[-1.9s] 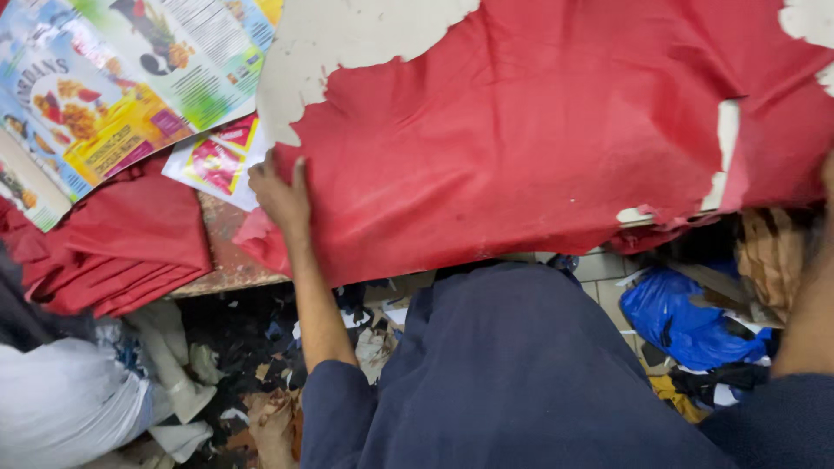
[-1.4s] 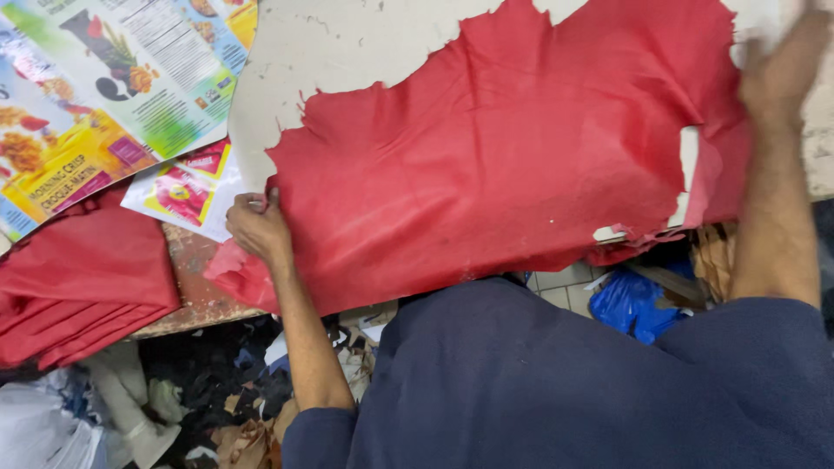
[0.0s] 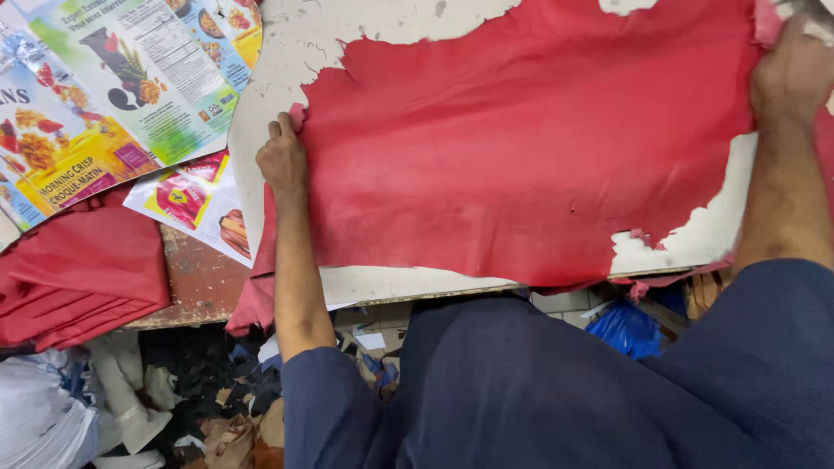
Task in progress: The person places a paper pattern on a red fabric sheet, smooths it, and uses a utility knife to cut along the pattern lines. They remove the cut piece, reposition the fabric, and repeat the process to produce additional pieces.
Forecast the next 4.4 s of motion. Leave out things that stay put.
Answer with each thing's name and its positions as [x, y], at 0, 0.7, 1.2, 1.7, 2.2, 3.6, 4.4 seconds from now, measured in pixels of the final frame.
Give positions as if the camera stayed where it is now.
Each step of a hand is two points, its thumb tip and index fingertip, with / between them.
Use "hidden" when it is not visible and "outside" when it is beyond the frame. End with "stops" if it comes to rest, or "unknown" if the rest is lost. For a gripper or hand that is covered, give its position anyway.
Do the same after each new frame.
red leather sheet: [521, 150] [509, 147] [501, 149] [478, 159] [498, 157] stops
left hand: [278, 120]/[278, 116] [289, 121]/[264, 116] [283, 190]/[274, 198] [277, 200]/[264, 198] [387, 210]/[384, 178] [368, 109]/[328, 72] [556, 173]/[537, 141]

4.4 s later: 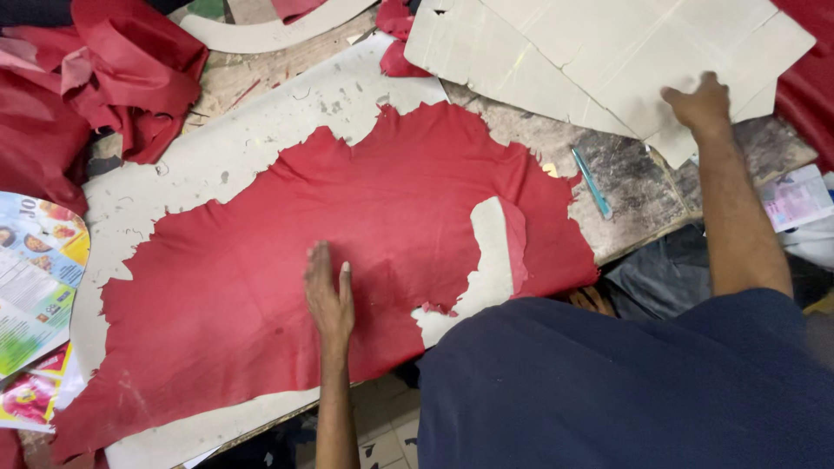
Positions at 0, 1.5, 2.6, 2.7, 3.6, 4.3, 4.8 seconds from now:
pink Solero cardboard pattern: [652, 52] [327, 151] [265, 215] [271, 212] [196, 254] [196, 254] [185, 249]
left hand: [358, 270]/[336, 248] [452, 318]/[449, 292] [244, 268]/[202, 263] [234, 260]/[205, 253] [175, 309]/[142, 303] [266, 316]/[211, 285] [263, 318]/[206, 286]
right hand: [655, 92]/[706, 70] [356, 215]/[308, 211] [353, 228]/[366, 197] [360, 222]/[377, 191] [266, 201]/[256, 186] [270, 204]/[261, 189] [258, 205]/[252, 189]

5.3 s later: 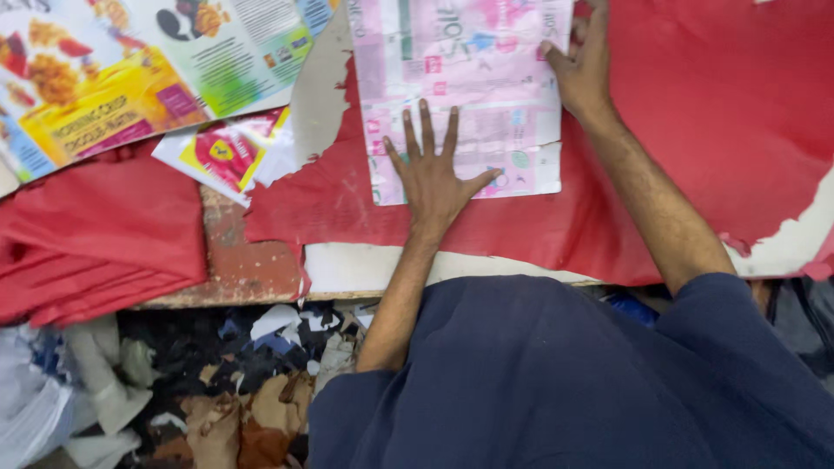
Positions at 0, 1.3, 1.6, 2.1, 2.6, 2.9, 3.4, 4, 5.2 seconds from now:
pink Solero cardboard pattern: [463, 59] [469, 11] [461, 54] stops
yellow tailor's chalk: outside outside outside [780, 132] [634, 126] [547, 122] [370, 80] [377, 120] hidden
left hand: [501, 174]/[454, 108] [469, 167]/[437, 102] [468, 168]/[438, 100] [482, 168]/[447, 99] [486, 168]/[449, 100] [486, 167]/[451, 102] [499, 172]/[455, 108] [511, 172]/[465, 107] [453, 158]/[515, 158]
right hand: [546, 48]/outside [518, 176]/[517, 154] [554, 193]/[557, 158] unknown

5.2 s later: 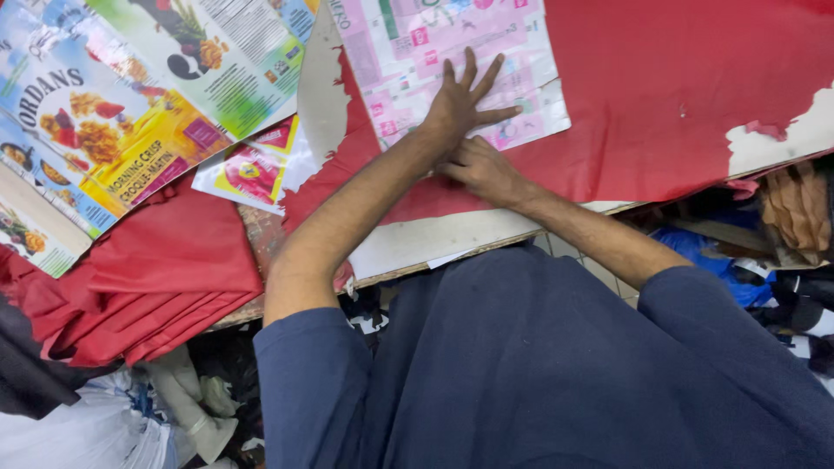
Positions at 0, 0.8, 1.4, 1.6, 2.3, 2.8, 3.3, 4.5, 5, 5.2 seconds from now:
pink Solero cardboard pattern: [443, 46] [443, 46] [443, 46] [443, 46] [443, 46] [443, 46] [443, 46] outside outside outside
yellow tailor's chalk: hidden [568, 54] outside [561, 91] [711, 112] stops
left hand: [461, 123]/[520, 106] [541, 124]/[515, 80] [550, 135]/[526, 47] [553, 138]/[529, 48] [559, 130]/[523, 51] [567, 125]/[530, 54] [571, 128]/[541, 72] [557, 133]/[531, 56] outside outside
right hand: [455, 174]/[440, 168] [565, 56]/[572, 28] outside [558, 97]/[564, 82] [630, 95]/[670, 41] outside [345, 59]/outside [556, 121]/[563, 90] [550, 90]/[521, 79] [566, 80]/[520, 84]

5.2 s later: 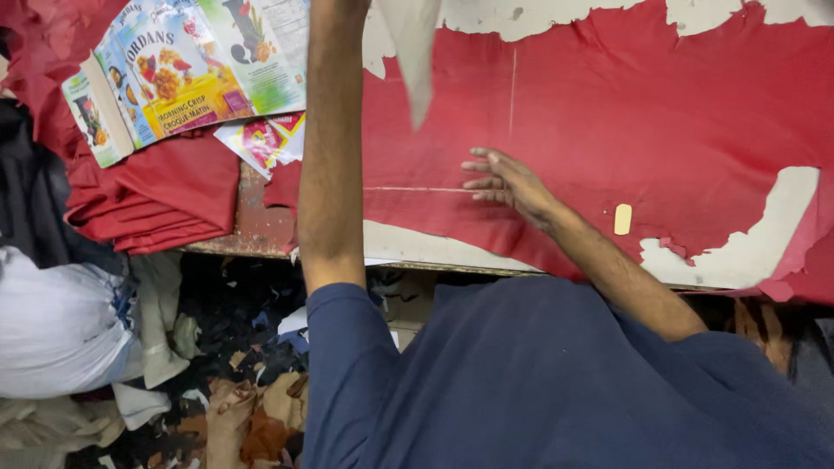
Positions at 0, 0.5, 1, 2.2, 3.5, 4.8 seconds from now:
pink Solero cardboard pattern: [410, 39] [632, 95] [617, 99] hidden [479, 75] [429, 106]
left hand: outside [526, 160]/[512, 146] [540, 175]/[522, 162] unknown
right hand: [493, 152]/[472, 148] [747, 102]/[731, 54] [671, 123]/[702, 80] [608, 133]/[577, 122] [557, 38]/[557, 4] [505, 76]/[511, 63]

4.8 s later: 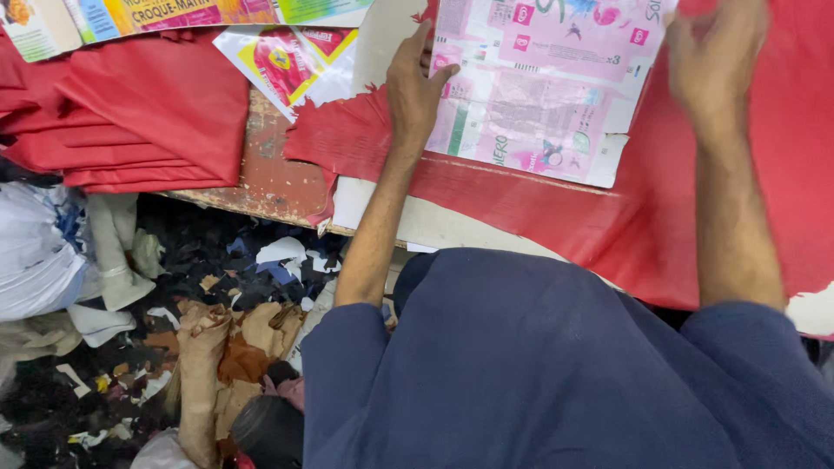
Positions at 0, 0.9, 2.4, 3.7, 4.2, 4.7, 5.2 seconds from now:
pink Solero cardboard pattern: [541, 59] [535, 80] [544, 41] [556, 8] [549, 16] [543, 50] [536, 62]
left hand: [455, 69]/[425, 18] [420, 139]/[406, 114] [434, 143]/[422, 118] [542, 151]/[519, 91] [542, 145]/[490, 85] [458, 129]/[412, 97] [424, 120]/[414, 110]
right hand: [667, 40]/[684, 23] [600, 171]/[610, 177] [605, 173]/[614, 174] [601, 171]/[613, 154] stops

